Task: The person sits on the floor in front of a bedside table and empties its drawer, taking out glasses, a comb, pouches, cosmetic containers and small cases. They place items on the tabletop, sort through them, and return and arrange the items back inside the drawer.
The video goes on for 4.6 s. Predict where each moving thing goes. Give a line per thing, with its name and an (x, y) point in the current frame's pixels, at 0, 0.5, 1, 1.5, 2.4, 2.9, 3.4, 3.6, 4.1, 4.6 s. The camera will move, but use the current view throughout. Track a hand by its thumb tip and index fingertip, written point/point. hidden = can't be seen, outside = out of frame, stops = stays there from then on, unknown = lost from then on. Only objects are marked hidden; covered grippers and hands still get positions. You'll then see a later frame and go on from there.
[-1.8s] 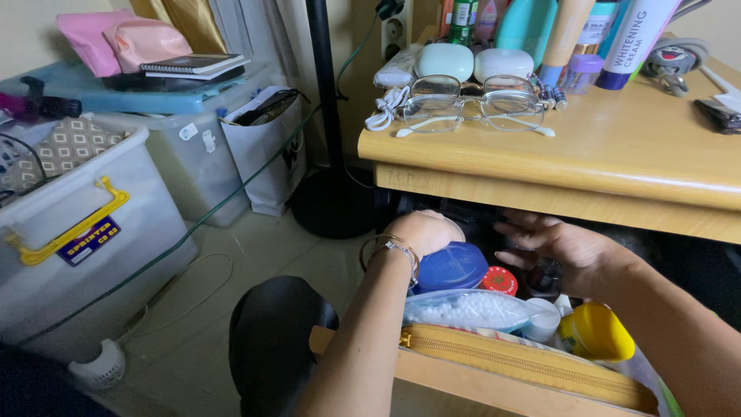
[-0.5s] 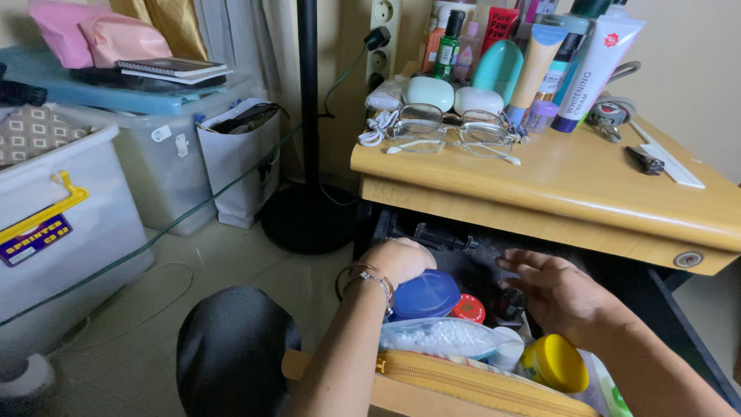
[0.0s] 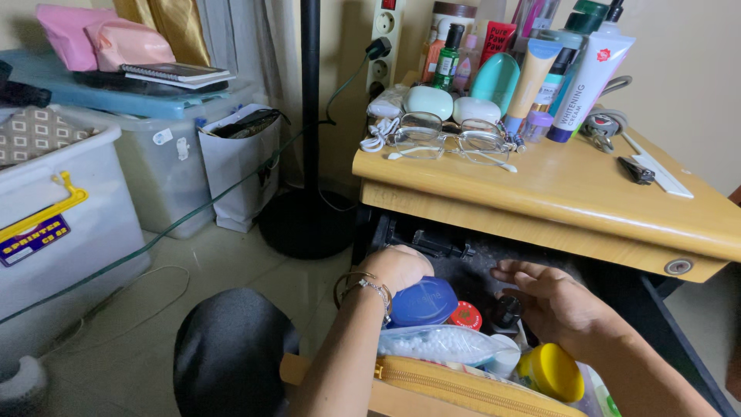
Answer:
black hair clips: (636, 170) (636, 170) (636, 170) (636, 170) hidden hidden hidden (672, 217) (590, 295) (536, 343)
left hand: (422, 276)/(421, 275) (408, 302)/(403, 298) (438, 263)/(435, 262) (628, 178)/(621, 182) (656, 177)/(645, 178) (680, 193)/(673, 207) (685, 194)/(668, 209) (660, 187)/(638, 205) (578, 263)/(560, 280) (516, 322)/(501, 317)
right hand: (519, 275)/(498, 268) (624, 324)/(586, 321) outside/(729, 205) outside (739, 167)/(677, 175) (714, 201)/(677, 198) (690, 216)/(658, 206) (713, 227)/(687, 222) (653, 322)/(618, 312) (590, 362)/(558, 363)

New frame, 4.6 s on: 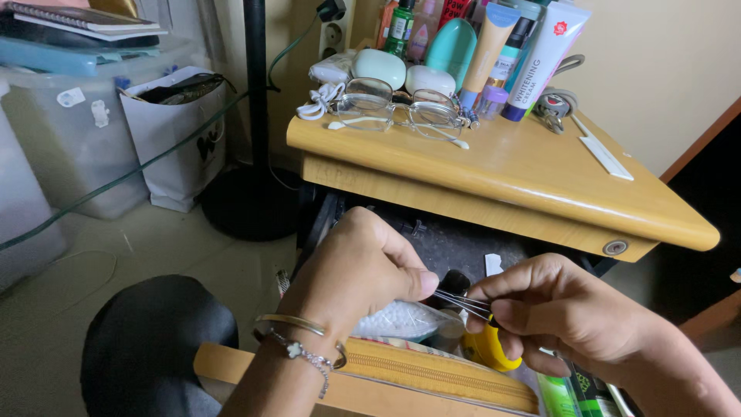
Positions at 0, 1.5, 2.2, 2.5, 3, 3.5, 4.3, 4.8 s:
black hair clips: (465, 305) (434, 344) (432, 357) (432, 373) (460, 386) (479, 390) (578, 389) (658, 372)
plaid pouch with yellow zipper: (428, 373) (428, 373) (408, 376) (399, 371) (415, 369) (416, 366) (426, 362) (425, 361)
left hand: (432, 285)/(420, 281) (295, 293)/(274, 289) (375, 301)/(345, 291) (390, 318)/(366, 305) (365, 338)/(343, 315) (330, 336)/(313, 320) (332, 313)/(324, 317) (327, 316)/(322, 322)
right hand: (503, 321)/(474, 323) (481, 328)/(449, 329) (440, 295)/(414, 308) (397, 295)/(397, 331) (419, 326)/(427, 350) (435, 343)/(436, 365) (531, 346)/(499, 344) (696, 344)/(629, 355)

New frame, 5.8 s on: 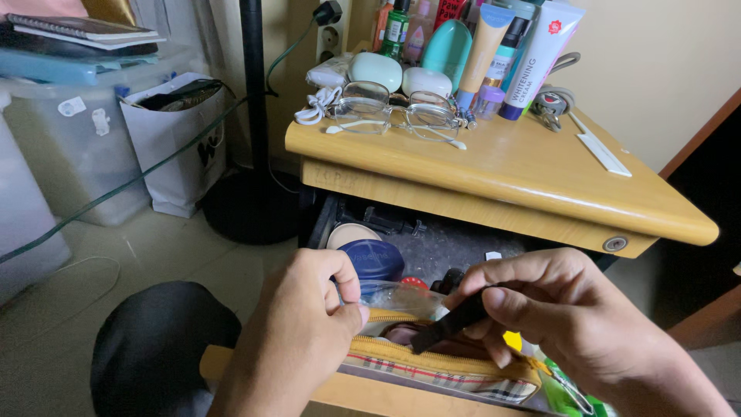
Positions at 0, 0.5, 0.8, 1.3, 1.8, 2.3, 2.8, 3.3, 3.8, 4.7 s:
black hair clips: (452, 323) (403, 323) (381, 333) (399, 348) hidden hidden hidden hidden hidden hidden
plaid pouch with yellow zipper: (428, 359) (419, 356) (390, 350) (431, 364) (468, 375) (394, 348) (396, 352) (375, 349) (466, 375) (431, 372)
left hand: (371, 304)/(347, 305) (369, 306)/(348, 305) (363, 310)/(344, 311) (375, 304)/(362, 296) (457, 359)/(455, 342) (569, 414)/(518, 348) (532, 329)/(499, 300) (508, 315)/(474, 314) (466, 356)/(436, 342) (272, 323)/(237, 332)
right hand: (489, 300)/(469, 300) (450, 322)/(436, 310) (401, 361)/(393, 354) (544, 339)/(527, 326) (550, 399)/(525, 374) (568, 348)/(534, 340) (556, 360)/(530, 353) (526, 381)/(515, 364) (526, 385)/(515, 382) (531, 384)/(522, 374)

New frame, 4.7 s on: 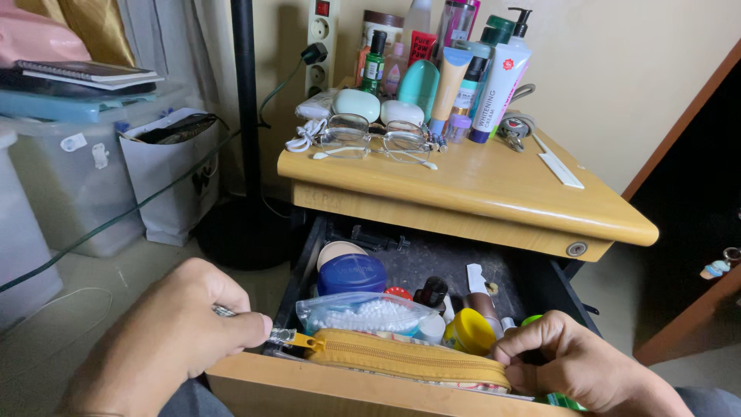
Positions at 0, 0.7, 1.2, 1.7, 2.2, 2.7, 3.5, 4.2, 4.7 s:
plaid pouch with yellow zipper: (408, 359) (405, 350) (406, 332) stops
clear-framed glasses with white tips: (375, 145) (375, 145) (375, 145) (377, 140) (381, 144) (401, 148) (550, 308) (532, 290) (579, 328)
left hand: (265, 326)/(233, 336) (261, 301)/(243, 306) (284, 162)/(274, 155) (299, 135)/(292, 126) (328, 134)/(315, 124) (353, 139)/(327, 128) (491, 284)/(461, 267) (476, 247)/(471, 278) (546, 267)/(546, 279)
right hand: (507, 378)/(498, 370) (528, 339)/(517, 341) (521, 163)/(494, 170) (454, 152)/(430, 138) (446, 160)/(428, 146) (472, 163)/(454, 138) (638, 332)/(616, 315) (609, 313)/(580, 295) (631, 364)/(590, 351)

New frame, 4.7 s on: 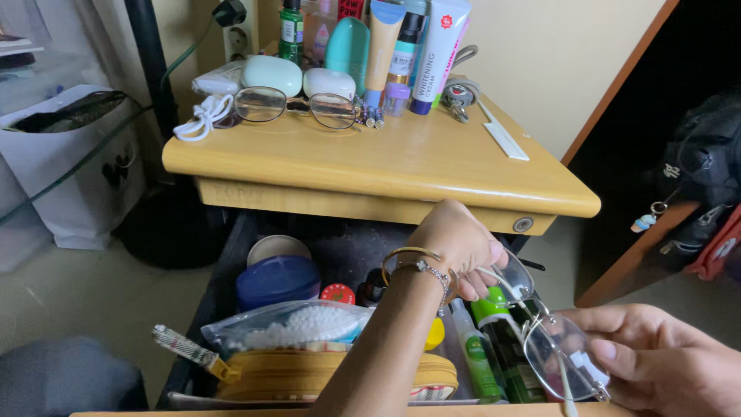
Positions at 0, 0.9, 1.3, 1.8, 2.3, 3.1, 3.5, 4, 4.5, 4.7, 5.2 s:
clear-framed glasses with white tips: (535, 315) (515, 324) (507, 330) (503, 338) (500, 341) (480, 316) stops
left hand: (499, 251)/(500, 264) (500, 286)/(488, 287) (490, 292)/(473, 273) (482, 304)/(457, 277) (480, 306)/(456, 277) (404, 222)/(371, 205) (251, 102)/(209, 81) (228, 109)/(202, 90) (225, 107)/(218, 93) (220, 111)/(222, 98) (232, 121)/(227, 101)
right hand: (584, 345)/(545, 333) (545, 365)/(527, 356) (537, 371)/(523, 361) (546, 376)/(520, 360) (542, 372)/(516, 352) (559, 262)/(534, 259) (449, 122)/(419, 114) (378, 108)/(357, 98) (376, 106)/(356, 100) (380, 99)/(362, 99) (379, 106)/(372, 115)

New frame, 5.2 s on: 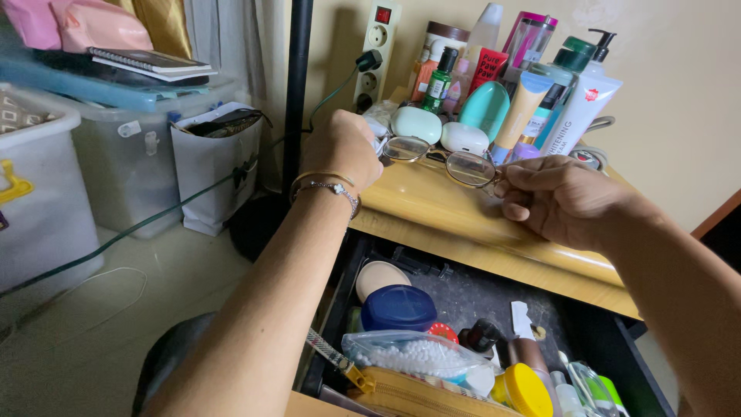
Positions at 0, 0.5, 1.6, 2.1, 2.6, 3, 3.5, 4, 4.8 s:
dark and gold rimmed glasses: (438, 159) (438, 162) (550, 164) (668, 318) (625, 385) (581, 393) (574, 411) stops
left hand: (371, 163)/(371, 145) (378, 163)/(378, 145) (417, 139)/(383, 112) (633, 248)/(579, 248) (585, 321)/(577, 303) (548, 335)/(543, 327) (536, 341)/(552, 343) (548, 351)/(543, 335) (546, 352)/(540, 341)
right hand: (511, 169)/(502, 176) (502, 175)/(497, 189) (623, 206)/(596, 224) outside outside outside outside outside outside

